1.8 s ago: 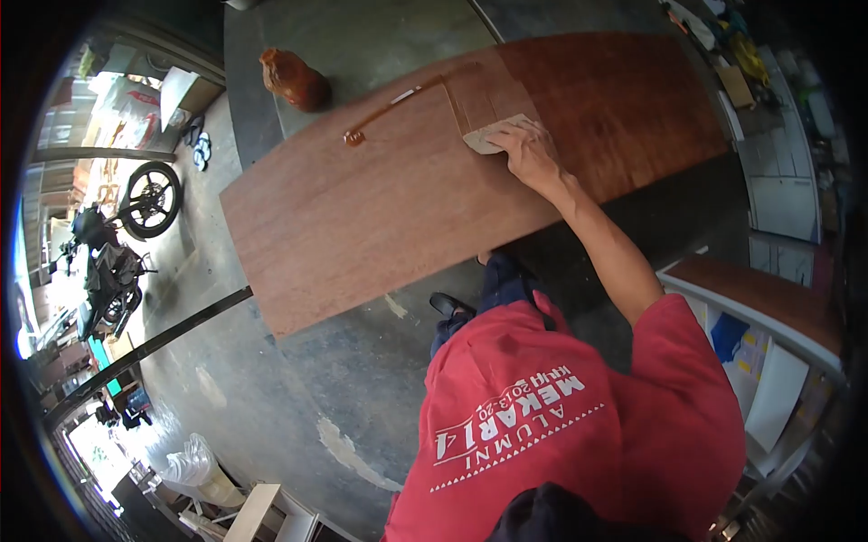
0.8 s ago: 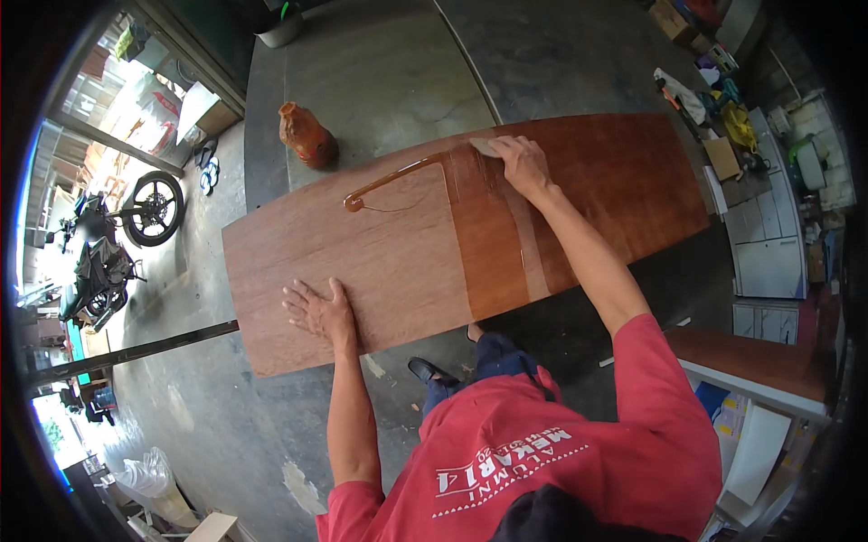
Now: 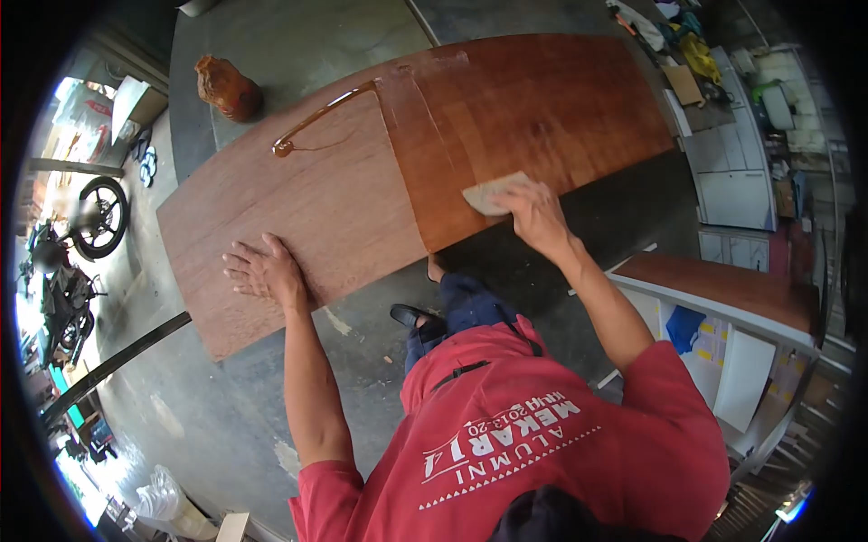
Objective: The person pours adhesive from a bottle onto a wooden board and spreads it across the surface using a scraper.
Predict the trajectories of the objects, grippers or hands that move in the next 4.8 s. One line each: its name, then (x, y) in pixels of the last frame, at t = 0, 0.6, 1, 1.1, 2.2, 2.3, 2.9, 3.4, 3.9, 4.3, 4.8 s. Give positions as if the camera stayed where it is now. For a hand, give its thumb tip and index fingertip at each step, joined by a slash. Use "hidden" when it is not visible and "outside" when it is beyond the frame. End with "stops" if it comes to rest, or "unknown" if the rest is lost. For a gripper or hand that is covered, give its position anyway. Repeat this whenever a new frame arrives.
flat beige scraper: (494, 194) (438, 86) (415, 67) (414, 60) (422, 62) (423, 56) (411, 78) (498, 266) (486, 95) (490, 94) (568, 201)
right hand: (513, 202)/(496, 195) (462, 91)/(448, 82) (428, 68)/(413, 63) (428, 67)/(413, 60) (440, 65)/(421, 61) (446, 60)/(424, 56) (431, 79)/(421, 79) (525, 249)/(506, 245) (500, 101)/(484, 90) (517, 96)/(500, 92) (580, 203)/(564, 195)

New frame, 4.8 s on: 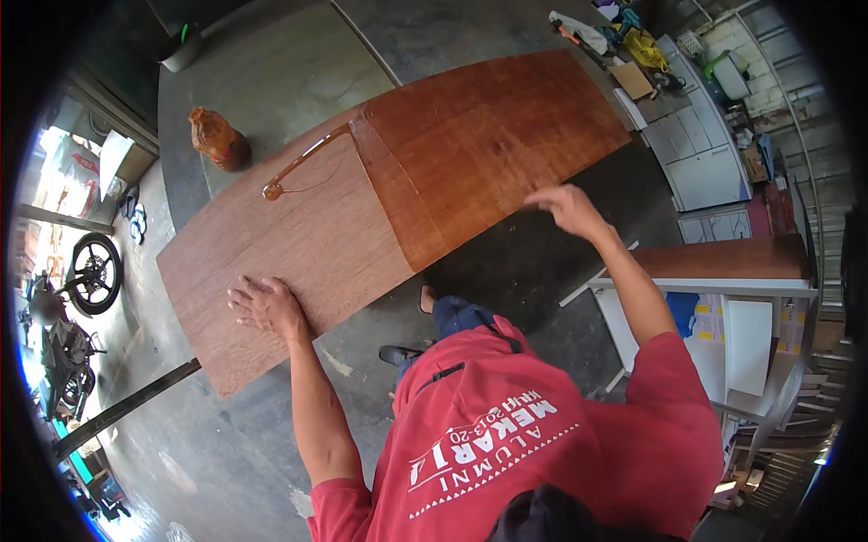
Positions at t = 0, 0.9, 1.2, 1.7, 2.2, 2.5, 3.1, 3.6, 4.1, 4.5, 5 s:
flat beige scraper: (533, 205) (550, 180) (506, 192) (386, 180) (528, 138) (430, 164) (345, 130) (413, 269) (337, 136) (326, 127) (317, 124)
left hand: (264, 279)/(239, 276) (264, 281)/(240, 277) (264, 280)/(240, 277) (266, 281)/(240, 278) (266, 283)/(241, 278) (265, 284)/(239, 279) (265, 283)/(239, 277) (266, 285)/(239, 276) (199, 319)/(180, 321) stops
right hand: (545, 204)/(529, 200) (561, 185)/(545, 179) (523, 199)/(510, 192) (411, 193)/(400, 184) (528, 153)/(516, 137) (446, 170)/(440, 167) (365, 125)/(351, 126) (434, 266)/(419, 266) (358, 135)/(345, 131) (344, 127)/(329, 125) (333, 122)/(321, 121)

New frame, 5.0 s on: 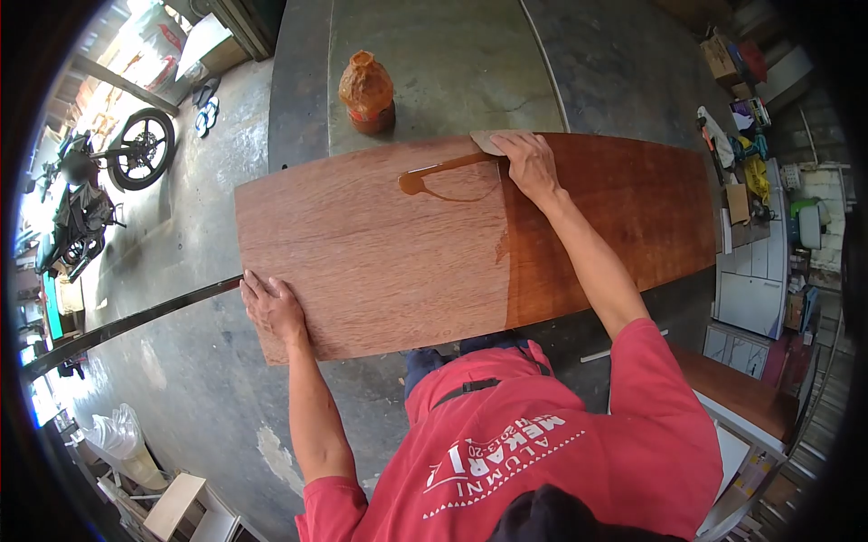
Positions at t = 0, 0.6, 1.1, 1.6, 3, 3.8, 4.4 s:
flat beige scraper: (494, 141) (495, 166) (508, 340) (476, 203) (456, 152) (458, 374) (398, 253)
right hand: (511, 150)/(498, 140) (519, 175)/(502, 167) (523, 352)/(507, 342) (502, 218)/(484, 203) (477, 160)/(461, 150) (486, 378)/(466, 370) (427, 257)/(403, 244)

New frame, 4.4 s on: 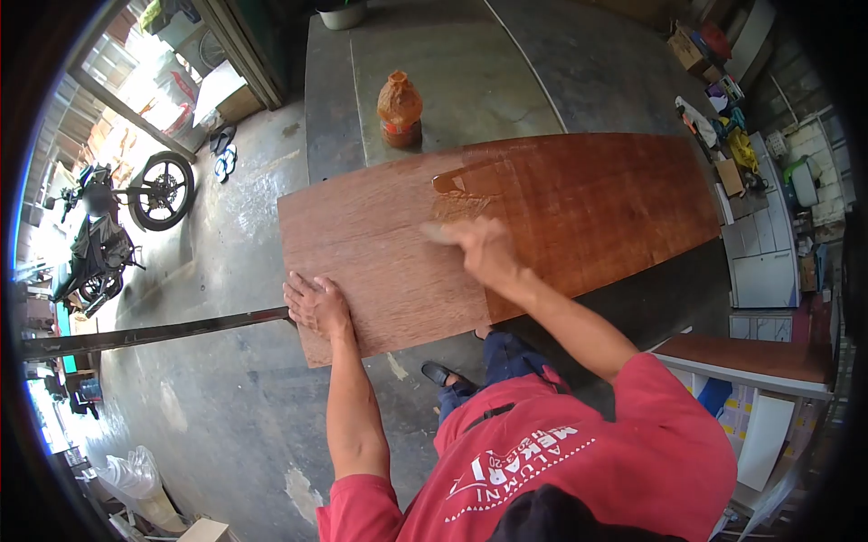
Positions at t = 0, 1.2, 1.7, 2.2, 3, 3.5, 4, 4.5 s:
flat beige scraper: (442, 233) (565, 224) (560, 161) (552, 134) (476, 276) (494, 301) (447, 164) (437, 161)
right hand: (468, 234)/(445, 225) (560, 245)/(559, 240) (553, 181)/(552, 178) (550, 143)/(548, 143) (499, 281)/(482, 274) (506, 312)/(498, 298) (464, 169)/(451, 160) (450, 167)/(439, 159)

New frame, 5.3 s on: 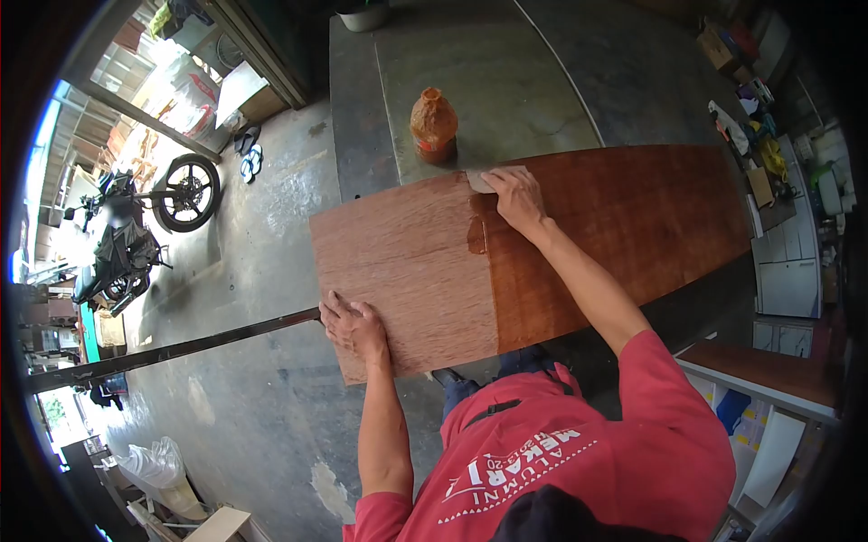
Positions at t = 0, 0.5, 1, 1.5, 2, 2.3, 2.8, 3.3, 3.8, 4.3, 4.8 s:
flat beige scraper: (484, 180) (490, 287) (487, 348) (444, 260) (507, 216) (526, 338) (504, 351) (465, 224) (474, 284) (531, 355) (593, 197)
right hand: (496, 186)/(483, 176) (500, 295)/(486, 285) (508, 352)/(492, 341) (457, 257)/(444, 245) (531, 223)/(513, 214) (539, 353)/(523, 341) (518, 363)/(510, 350) (490, 232)/(474, 221) (498, 288)/(480, 282) (541, 363)/(533, 349) (609, 206)/(598, 192)

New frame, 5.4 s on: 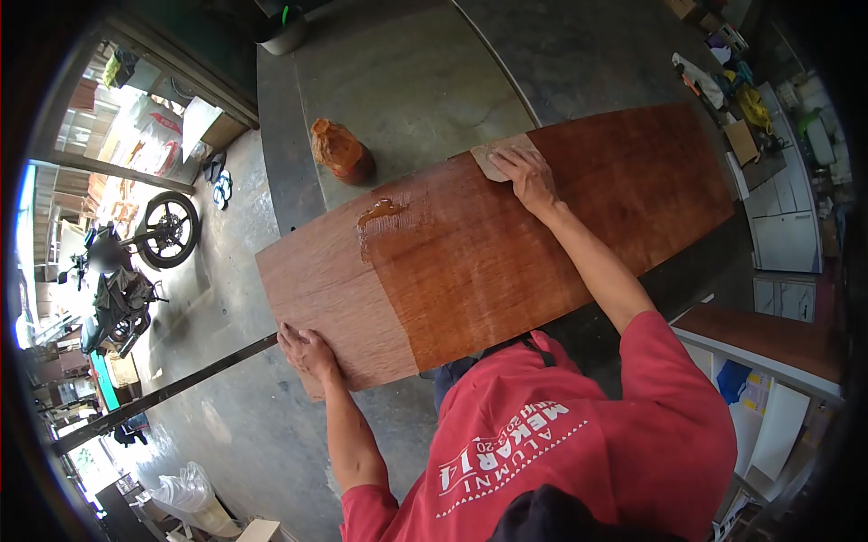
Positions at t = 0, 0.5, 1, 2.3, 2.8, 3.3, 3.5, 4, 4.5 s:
flat beige scraper: (500, 157) (508, 158) (520, 144) (405, 344) (423, 238) (374, 201) (344, 242) (394, 377) (335, 289)
right hand: (511, 167)/(495, 156) (522, 169)/(505, 159) (526, 154)/(520, 145) (420, 351)/(416, 340) (437, 250)/(439, 238) (389, 211)/(386, 205) (359, 245)/(354, 241) (408, 381)/(393, 375) (361, 294)/(342, 285)

